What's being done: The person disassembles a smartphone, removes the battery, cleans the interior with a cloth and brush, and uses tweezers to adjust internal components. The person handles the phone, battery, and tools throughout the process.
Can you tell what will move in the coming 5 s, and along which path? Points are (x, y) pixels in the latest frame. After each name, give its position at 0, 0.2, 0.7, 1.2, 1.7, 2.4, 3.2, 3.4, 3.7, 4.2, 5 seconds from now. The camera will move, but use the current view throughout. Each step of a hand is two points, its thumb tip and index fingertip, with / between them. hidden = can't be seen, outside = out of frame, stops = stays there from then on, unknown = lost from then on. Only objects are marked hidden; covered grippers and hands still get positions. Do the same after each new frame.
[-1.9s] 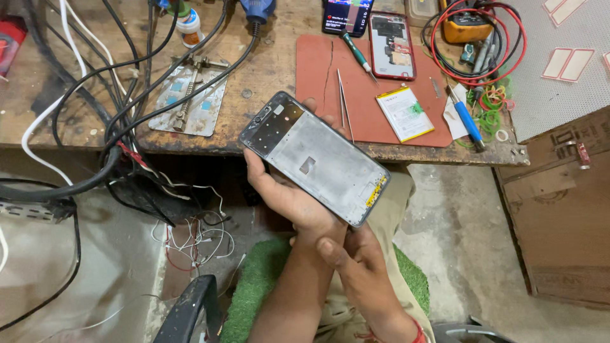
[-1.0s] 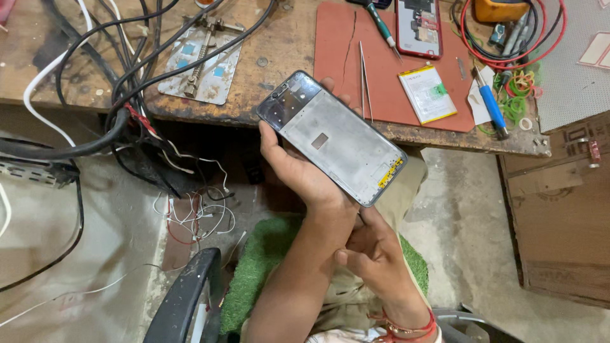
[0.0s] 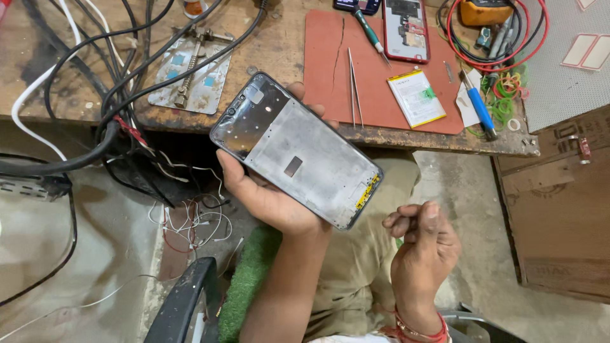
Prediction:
opened smartphone chassis: (296, 151) (297, 154) (299, 157) (297, 132) (318, 49) (346, 66) (346, 52) (348, 59) (352, 62) (342, 57) (334, 50)
metal tweezers: (355, 88) (355, 88) (355, 88) (355, 88) (343, 76) (380, 86) (381, 83) (382, 85) (378, 84) (382, 53) (372, 103)
left hand: (215, 154)/(273, 93) (210, 162)/(269, 96) (215, 167)/(273, 103) (237, 107)/(293, 82) (309, 8)/(322, 19) (340, 28)/(354, 38) (334, 7)/(348, 40) (351, 25)/(347, 31) (348, 30)/(347, 50) (327, 5)/(345, 44) (325, 30)/(344, 11)
right hand: (435, 210)/(406, 212) (418, 218)/(390, 223) (412, 217)/(388, 212) (402, 183)/(401, 166) (354, 98)/(358, 100) (362, 98)/(374, 92) (359, 100)/(369, 96) (359, 96)/(371, 93) (361, 93)/(371, 90) (361, 67)/(375, 63) (349, 110)/(360, 106)

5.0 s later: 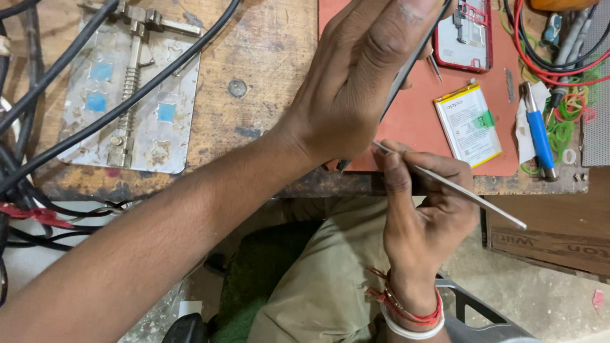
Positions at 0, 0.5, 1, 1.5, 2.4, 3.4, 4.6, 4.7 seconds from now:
opened smartphone chassis: (405, 74) (405, 76) (406, 78) (461, 87) (381, 165) (390, 185) (333, 154) (337, 158)
metal tweezers: (450, 185) (467, 171) (467, 190) (599, 303) outside outside (462, 144) (467, 137)
left hand: (399, 34)/outside (416, 34)/outside (409, 38)/outside (423, 107)/outside (343, 51)/(445, 45) (385, 88)/(472, 101) (240, 73)/outside (244, 74)/(341, 5)
right hand: (395, 157)/(412, 156) (403, 151)/(424, 146) (382, 182)/(406, 172) (493, 239)/(509, 221) (386, 304)/(420, 300) (400, 213)/(417, 213) (402, 150)/(425, 135) (411, 149)/(447, 121)

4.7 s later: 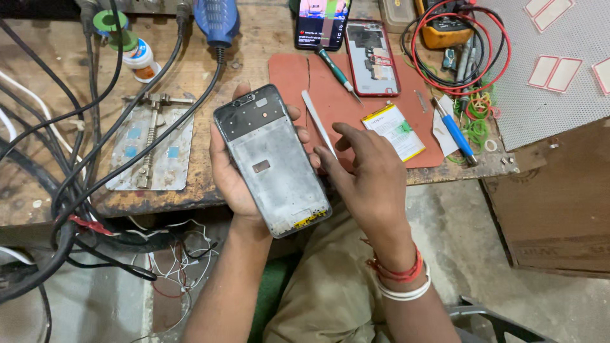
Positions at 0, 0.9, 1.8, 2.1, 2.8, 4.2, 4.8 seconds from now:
opened smartphone chassis: (273, 161) (279, 161) (344, 179) (335, 210) (327, 225) (296, 221) (290, 159)
metal tweezers: (319, 125) (333, 118) stops
white and yellow phone battery: (395, 131) (395, 131) (458, 216) (386, 206) (423, 224) (318, 150) (318, 150)
small piece of adhesive tape: hidden hidden (358, 174) (352, 188) (339, 220) hidden (302, 158)
left hand: (210, 125)/(247, 86) (212, 128)/(277, 94) (339, 184)/(285, 122) (330, 216)/(287, 157) (322, 223)/(285, 177) (285, 217)/(259, 184) (287, 153)/(248, 95)
right hand: (326, 151)/(341, 129) (410, 152)/(423, 134) (437, 240)/(492, 213) (397, 224)/(413, 187) (432, 239)/(449, 201) (414, 95)/(422, 85) (415, 92)/(415, 75)

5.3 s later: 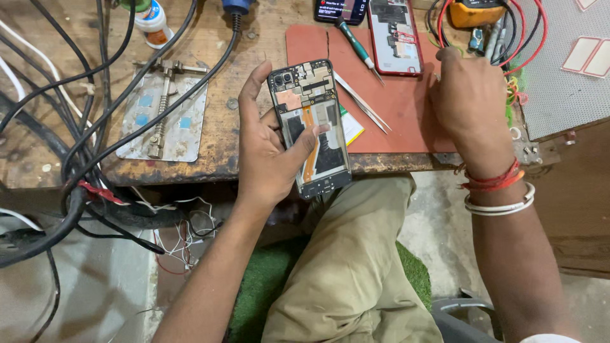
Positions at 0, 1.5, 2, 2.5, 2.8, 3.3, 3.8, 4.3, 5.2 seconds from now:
opened smartphone chassis: (311, 129) (316, 143) (319, 148) (316, 148) (323, 149) stops
left hand: (316, 128)/(266, 65) (306, 128)/(284, 72) (311, 133)/(294, 82) (310, 130)/(295, 77) (316, 135)/(297, 77) (315, 137)/(294, 79) (316, 134)/(295, 77) (317, 135)/(296, 78) (318, 138)/(290, 80)
right hand: (438, 75)/(443, 60) (344, 140)/(339, 124) (340, 154)/(336, 141) (334, 159)/(331, 146) (341, 157)/(337, 148) (342, 158)/(345, 150) (339, 159)/(338, 152) (340, 163)/(339, 151) (359, 166)/(357, 158)

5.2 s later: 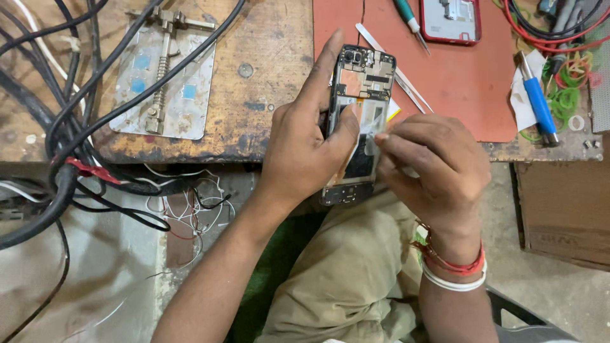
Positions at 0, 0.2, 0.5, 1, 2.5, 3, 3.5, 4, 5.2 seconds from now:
opened smartphone chassis: (360, 125) (359, 125) (360, 125) (357, 126) (357, 117) (358, 116) (352, 118) (345, 114) (353, 114)
small scalpel blade: hidden (425, 133) (384, 126) hidden (364, 125) (365, 124) (389, 125) hidden hidden
left hand: (352, 114)/(329, 38) (349, 114)/(328, 31) (355, 112)/(326, 39) (349, 113)/(322, 35) (350, 110)/(319, 48) (351, 113)/(321, 44) (348, 104)/(315, 38) (341, 100)/(310, 35) (350, 121)/(324, 35)
right hand: (393, 150)/(395, 142) (429, 138)/(441, 135) (387, 143)/(398, 134) (379, 134)/(387, 129) (366, 135)/(375, 127) (370, 134)/(376, 125) (391, 134)/(402, 129) (363, 139)/(375, 114) (362, 132)/(370, 122)

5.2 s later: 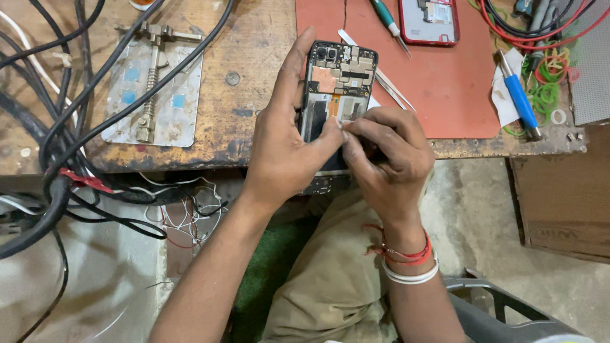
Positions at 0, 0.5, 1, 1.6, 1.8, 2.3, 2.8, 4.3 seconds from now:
opened smartphone chassis: (335, 116) (332, 113) (334, 117) (334, 120) (331, 120) (329, 121) (326, 119) (335, 180)
small piece of adhesive tape: (345, 124) (427, 160) (496, 206) (470, 214) hidden hidden hidden hidden
left hand: (333, 124)/(302, 40) (326, 119)/(292, 37) (313, 124)/(296, 41) (315, 111)/(303, 37) (310, 107)/(295, 32) (317, 102)/(292, 38) (320, 113)/(281, 40) (347, 225)/(319, 136)
right hand: (347, 134)/(354, 123) (406, 144)/(412, 142) (483, 213)/(506, 191) (473, 222)/(480, 199) (402, 237)/(408, 217) (354, 241)/(360, 224) (356, 235)/(362, 221) (349, 165)/(357, 152)

